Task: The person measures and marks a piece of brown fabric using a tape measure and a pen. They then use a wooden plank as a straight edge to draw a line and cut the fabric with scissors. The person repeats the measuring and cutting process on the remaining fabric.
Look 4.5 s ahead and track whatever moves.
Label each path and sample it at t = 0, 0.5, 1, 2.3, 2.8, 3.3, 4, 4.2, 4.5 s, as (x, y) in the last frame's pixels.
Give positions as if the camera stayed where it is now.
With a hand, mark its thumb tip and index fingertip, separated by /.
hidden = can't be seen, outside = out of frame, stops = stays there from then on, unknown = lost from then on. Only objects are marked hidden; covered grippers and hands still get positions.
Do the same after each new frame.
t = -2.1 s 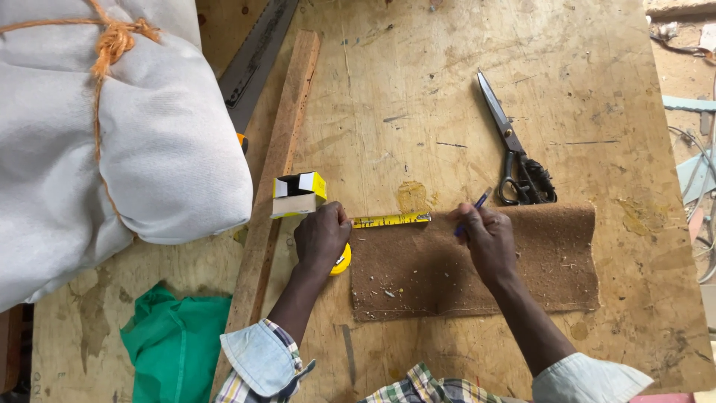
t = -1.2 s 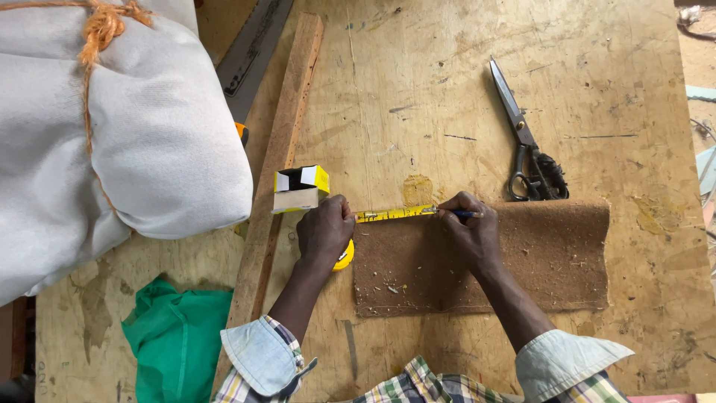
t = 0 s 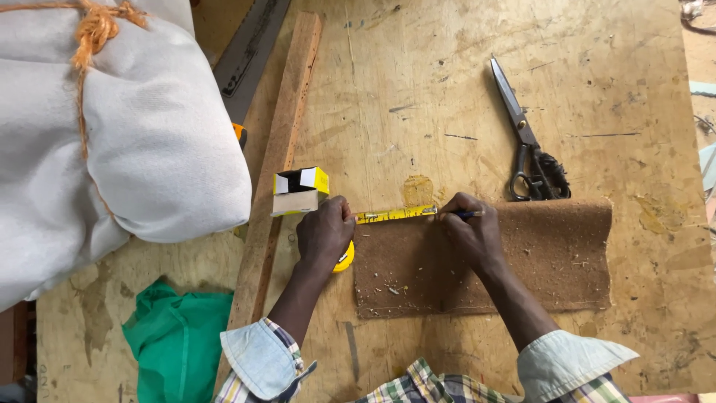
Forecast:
yellow tape measure: (342, 255) (342, 255) (342, 257) (338, 260) (332, 281) (324, 335) (337, 311) (336, 310) (332, 307)
blue pen: (463, 214) (464, 214) (462, 211) (458, 210) (477, 252) (497, 301) (473, 272) stops
left hand: (350, 216)/(348, 217) (351, 215)/(348, 216) (350, 218)/(349, 219) (354, 223)/(350, 225) (349, 245)/(345, 246) (344, 299)/(344, 299) (355, 277)/(350, 279) stops
right hand: (442, 214)/(439, 213) (441, 215)/(437, 214) (441, 214)/(439, 213) (439, 215)/(437, 212) (451, 245)/(447, 238) (472, 298)/(470, 294) (453, 272)/(450, 270) (453, 273)/(449, 268) (449, 276)/(444, 269)

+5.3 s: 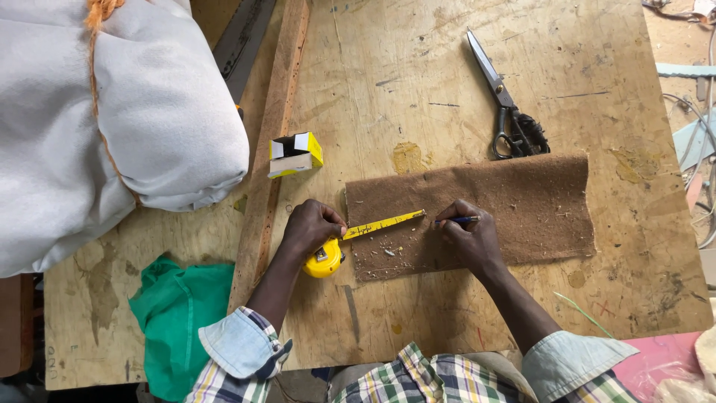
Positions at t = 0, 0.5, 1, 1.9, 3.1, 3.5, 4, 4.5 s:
yellow tape measure: (323, 259) (329, 262) (335, 261) (335, 261) (396, 236) (412, 147) (419, 148) (433, 149)
blue pen: (462, 219) (451, 225) (469, 218) (456, 217) (430, 224) (440, 136) (429, 168) (415, 208)
long wooden plank: (262, 188) (262, 188) (262, 188) (262, 188) (262, 188) (266, 189) (251, 212) (290, 210)
left hand: (343, 233)/(344, 231) (352, 238)/(349, 229) (345, 230)/(346, 227) (347, 231)/(346, 228) (369, 190)/(373, 184) (282, 224)/(243, 202) (255, 307)/(231, 289) (309, 352)/(269, 326)
right hand: (442, 222)/(436, 218) (430, 227)/(429, 216) (446, 216)/(438, 209) (440, 221)/(435, 222) (399, 238)/(400, 216) (403, 134)/(421, 126) (424, 142)/(442, 118) (391, 211)/(388, 173)

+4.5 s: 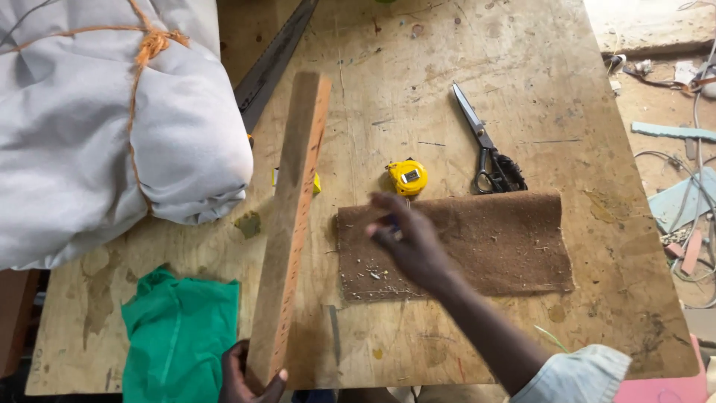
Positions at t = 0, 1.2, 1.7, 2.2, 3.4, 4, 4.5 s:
yellow tape measure: (408, 177) (399, 168) (357, 148) stops
blue pen: (392, 228) hidden (448, 331) outside outside outside outside
long wooden plank: (285, 235) (354, 224) (386, 215) (402, 251) (405, 256) (400, 253) (398, 253)
left hand: (286, 372)/(250, 343) (362, 260)/(366, 257) (389, 240)/(395, 259) (414, 247)/(394, 242) (413, 220)/(389, 189) stops
right hand: (369, 229)/(369, 197) (390, 190)/(409, 156) (418, 326)/(432, 315) outside/(421, 396) (413, 402)/(428, 392) outside/(424, 394) outside/(417, 396)

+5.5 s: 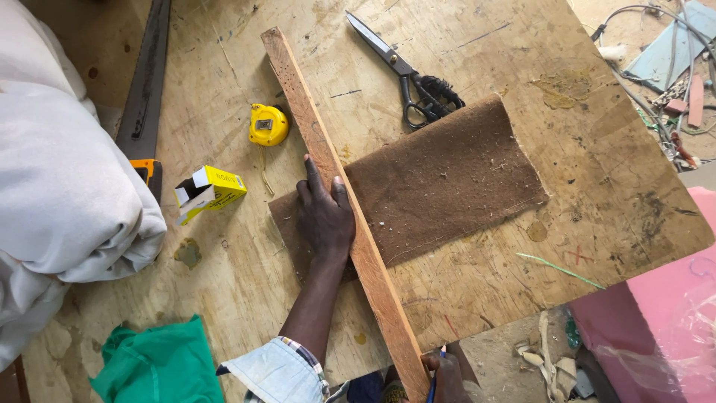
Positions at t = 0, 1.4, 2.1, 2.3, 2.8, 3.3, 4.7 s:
blue pen: (434, 381) (362, 170) (398, 256) (375, 212) (374, 204) (398, 226) (360, 160)
right hand: (399, 392)/(423, 357) (343, 175)/(340, 170) (387, 259)/(383, 259) (364, 217)/(362, 220) (356, 204)/(356, 200) (377, 232)/(376, 233) (344, 164)/(344, 167)

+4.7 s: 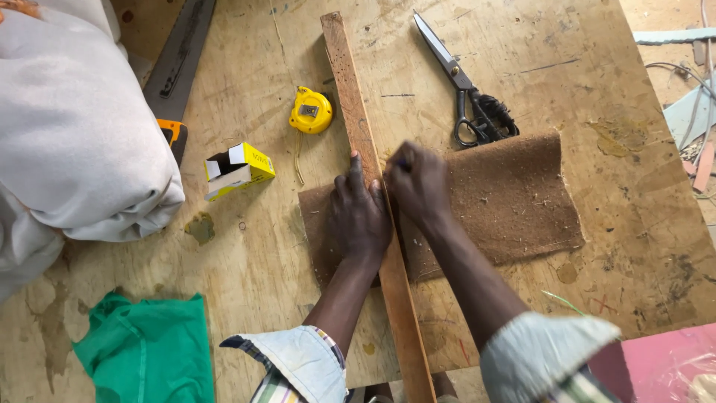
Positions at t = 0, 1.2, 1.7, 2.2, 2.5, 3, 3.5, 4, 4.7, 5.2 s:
blue pen: (401, 165) (436, 304) (503, 214) (498, 164) (542, 78) (500, 91) stops
long wooden plank: (383, 218) (382, 220) (455, 188) (444, 168) (438, 157) stops
large black-handled scissors: (462, 81) (462, 81) (462, 81) (462, 81) (462, 81) (461, 76) (473, 71) (448, 326) (448, 377) (428, 363)
left hand: (374, 181)/(353, 153) (375, 182)/(353, 152) (372, 241)/(341, 206) (373, 248)/(341, 213) (366, 244)/(345, 212) (365, 243)/(343, 210) (362, 245)/(340, 214) (395, 301)/(389, 269) (396, 269)/(393, 268) (393, 284)/(391, 270)
right hand: (389, 167)/(388, 170) (384, 365)/(420, 301) (480, 276)/(497, 215) (466, 213)/(480, 164) (539, 112)/(522, 89) (470, 134)/(481, 97) (478, 104)/(475, 95) (454, 377)/(450, 337) outside (429, 398)/(427, 375)

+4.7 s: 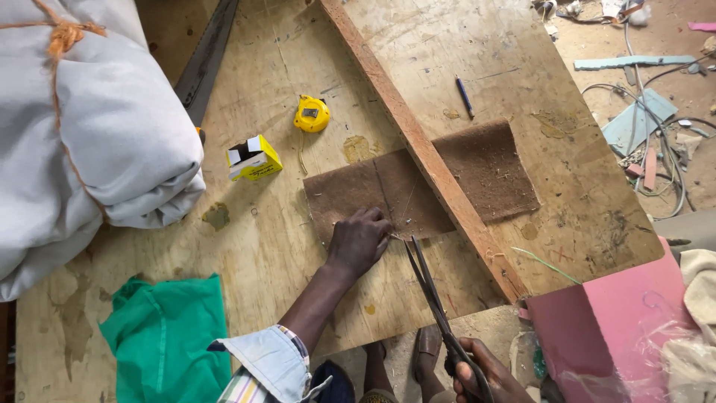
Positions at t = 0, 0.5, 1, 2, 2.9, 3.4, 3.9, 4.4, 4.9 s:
large black-handled scissors: (441, 319) (422, 306) (419, 301) (419, 297) (419, 292) (412, 280) (402, 259) (401, 254) (399, 242)
left hand: (391, 235)/(388, 235) (389, 246)/(387, 233) (384, 250)/(387, 246) (397, 235)/(396, 251) (395, 238)/(387, 253) (393, 239)/(389, 255) (390, 239)/(391, 256) (390, 241)/(397, 265) (375, 202)/(353, 169)
right hand: (459, 360)/(448, 350) (426, 332)/(423, 322) (423, 332)/(420, 318) (424, 319)/(418, 311) (415, 319)/(418, 307) (407, 302)/(410, 287) (398, 281)/(399, 275) (395, 280)/(400, 269) (396, 268)/(401, 260)

